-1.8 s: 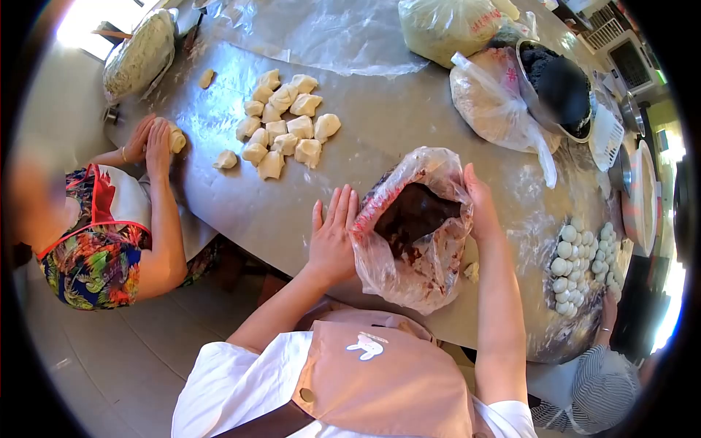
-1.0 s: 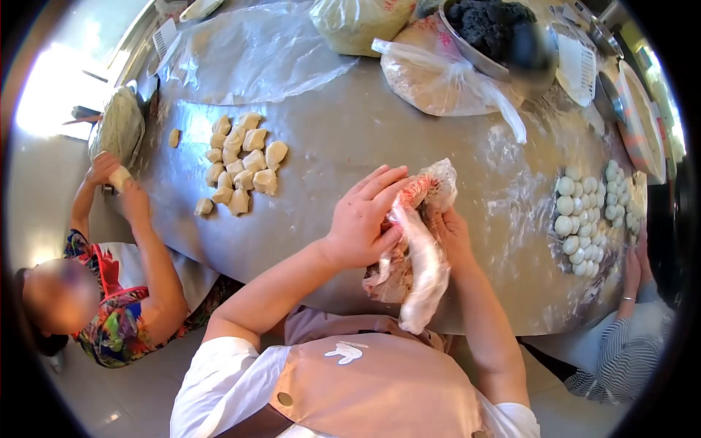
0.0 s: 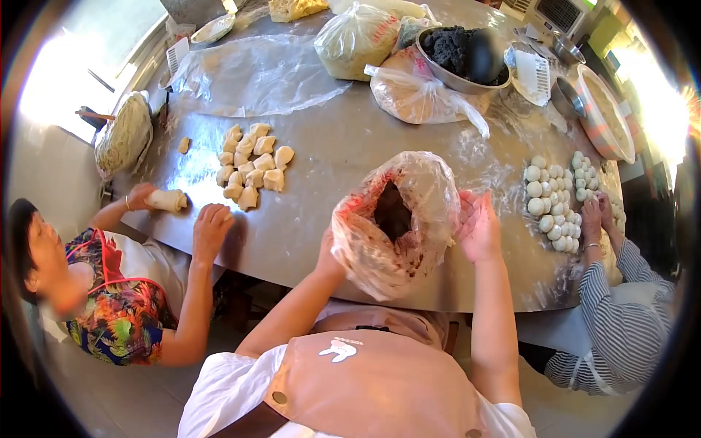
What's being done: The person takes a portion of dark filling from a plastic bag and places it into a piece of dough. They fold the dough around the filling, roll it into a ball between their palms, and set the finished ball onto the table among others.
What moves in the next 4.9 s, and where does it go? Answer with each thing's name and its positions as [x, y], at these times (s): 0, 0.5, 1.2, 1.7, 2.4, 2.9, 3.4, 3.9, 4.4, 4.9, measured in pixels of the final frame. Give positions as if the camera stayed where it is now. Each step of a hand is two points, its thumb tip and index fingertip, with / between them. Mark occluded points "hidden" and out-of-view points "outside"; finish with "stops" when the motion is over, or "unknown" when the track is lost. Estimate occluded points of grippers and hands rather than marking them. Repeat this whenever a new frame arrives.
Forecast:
plastic bag of dark red filling: [394, 222] [392, 220] [362, 215] [365, 219] [367, 236] [366, 242] [355, 223] [365, 215] [347, 224] [328, 229]
left hand: [356, 224]/[358, 207] [369, 194]/[385, 187] [293, 205]/[327, 217] [314, 215]/[323, 213] [363, 280]/[363, 266] [350, 290]/[357, 273] [340, 238]/[344, 231] [365, 234]/[366, 230] [324, 238]/[334, 227] [289, 262]/[315, 259]
right hand: [484, 191]/[464, 193] [399, 255]/[398, 243] [385, 237]/[392, 222] [405, 256]/[401, 250] [389, 295]/[397, 289] [433, 249]/[433, 244] [394, 240]/[392, 243] [386, 236]/[379, 232] [361, 255]/[372, 242] [366, 258]/[369, 252]

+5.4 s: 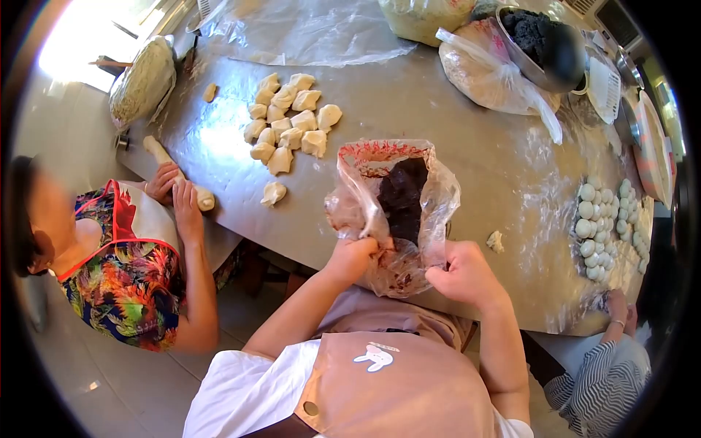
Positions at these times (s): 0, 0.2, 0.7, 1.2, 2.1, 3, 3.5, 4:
plastic bag of dark red filling: [396, 210] [406, 206] [405, 206] [417, 197] [427, 209] [427, 196] [433, 202] [434, 203]
left hand: [375, 243]/[386, 236] [396, 223]/[403, 219] [358, 234]/[366, 230] [374, 191]/[379, 188] [362, 231]/[373, 227] [410, 132]/[404, 136] [382, 165]/[375, 171] [386, 230]/[377, 225]
right hand: [433, 269]/[433, 264] [434, 265]/[429, 261] [433, 264]/[428, 255] [446, 264]/[441, 257] [497, 255]/[498, 250] [479, 152]/[486, 156] [509, 210]/[515, 202] [473, 230]/[473, 222]

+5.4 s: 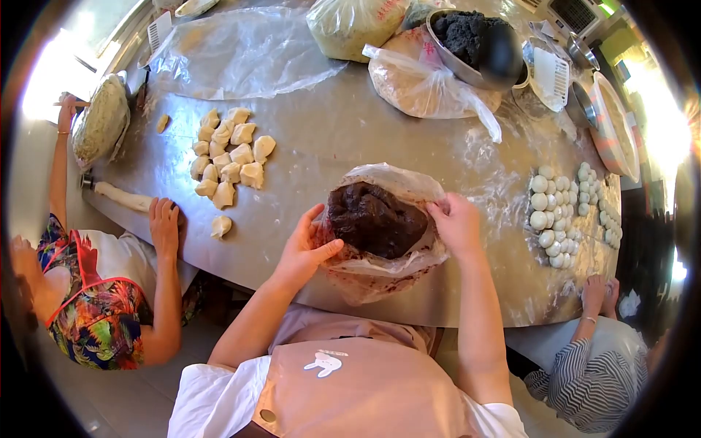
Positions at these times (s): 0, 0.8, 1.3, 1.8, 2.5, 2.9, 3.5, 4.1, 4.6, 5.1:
flat wooden filling spatula: [74, 104] [74, 104] [121, 119] [244, 162] [349, 140] [409, 126] [424, 145] [402, 148] stops
left hand: [340, 242]/[322, 207] [358, 306]/[371, 281] [319, 276]/[332, 259] [264, 169]/[260, 171] [330, 173]/[313, 174] [379, 132]/[371, 136] [397, 144]/[394, 127] [514, 109]/[510, 131] [523, 137]/[514, 126] [519, 133]/[512, 151]
right hand: [430, 206]/[438, 206] [394, 304]/[396, 285] [379, 302]/[379, 282] [417, 279]/[422, 269] [520, 207]/[526, 198] [545, 90]/[550, 88] [527, 83]/[530, 91] [523, 109]/[507, 114] [519, 135]/[500, 120] [502, 135]/[495, 140]

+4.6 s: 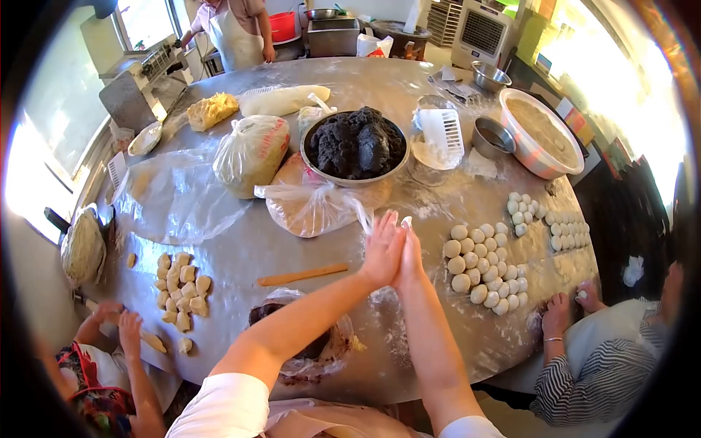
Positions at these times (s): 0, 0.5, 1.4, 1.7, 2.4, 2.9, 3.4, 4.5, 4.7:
left hand: [396, 229]/[394, 216] [384, 232]/[390, 246] [342, 230]/[348, 230] [361, 253]/[370, 251] [346, 247]/[350, 252] [321, 241]/[322, 270] [304, 246]/[361, 236] [356, 250]/[369, 239] [334, 235]/[361, 239]
right hand: [401, 223]/[381, 215] [375, 236]/[367, 245] [361, 244]/[367, 235] [375, 231]/[359, 243] [316, 249]/[332, 246] [336, 278]/[339, 272] [353, 244]/[350, 247] [375, 245]/[366, 237] [353, 267]/[351, 250]

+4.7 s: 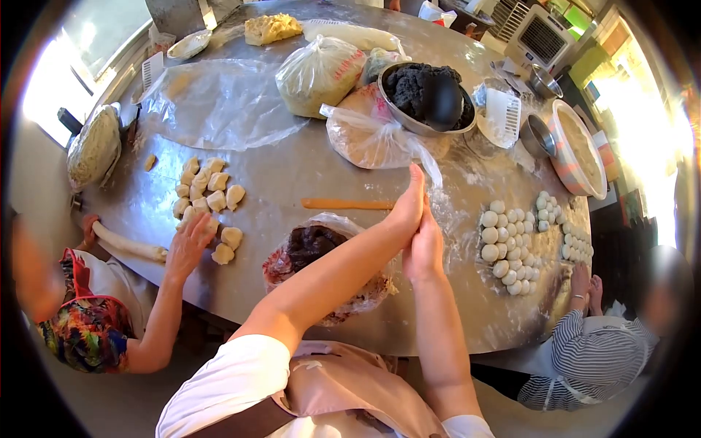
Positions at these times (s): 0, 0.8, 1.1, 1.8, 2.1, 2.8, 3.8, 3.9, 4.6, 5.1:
left hand: [414, 168]/[426, 182] [441, 211]/[430, 196] [405, 174]/[403, 175] [421, 185]/[411, 210] [385, 177]/[390, 197] [429, 221]/[433, 213] [392, 187]/[387, 211] [389, 186]/[387, 211] [425, 220]/[417, 190] [405, 189]/[389, 169]
right hand: [430, 202]/[420, 188] [451, 184]/[428, 182] [446, 211]/[406, 194] [409, 201]/[405, 203] [394, 216]/[398, 222] [445, 188]/[432, 200] [391, 213]/[396, 211] [390, 223]/[397, 215] [422, 184]/[408, 201] [400, 196]/[376, 187]

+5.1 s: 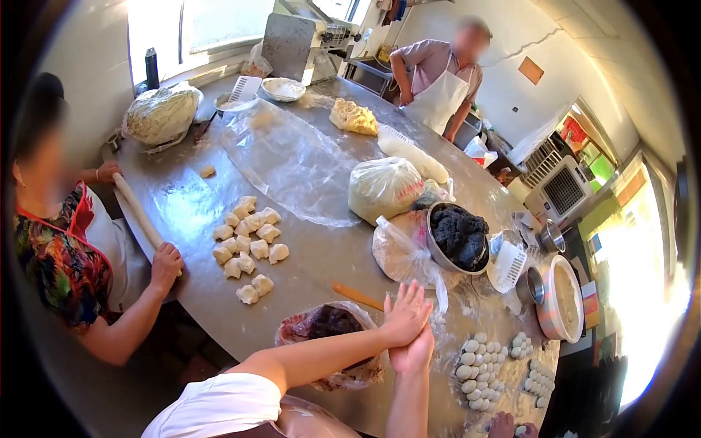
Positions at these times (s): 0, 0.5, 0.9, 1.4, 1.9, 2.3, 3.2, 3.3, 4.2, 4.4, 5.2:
left hand: [428, 305]/[419, 287] [399, 293]/[400, 306] [400, 310]/[399, 319] [402, 312]/[398, 321] [411, 322]/[405, 334] [407, 324]/[406, 321] [411, 324]/[410, 330] [411, 328]/[412, 330] [433, 362]/[432, 331] [437, 349]/[432, 326] [409, 335]/[414, 315]
right hand: [426, 310]/[411, 298] [418, 317]/[410, 322] [418, 315]/[408, 322] [415, 322]/[410, 321] [427, 319]/[411, 329] [422, 324]/[419, 321] [426, 326]/[418, 322] [426, 327]/[419, 321] [469, 340]/[451, 318] [467, 338]/[444, 315] [469, 355]/[449, 338]

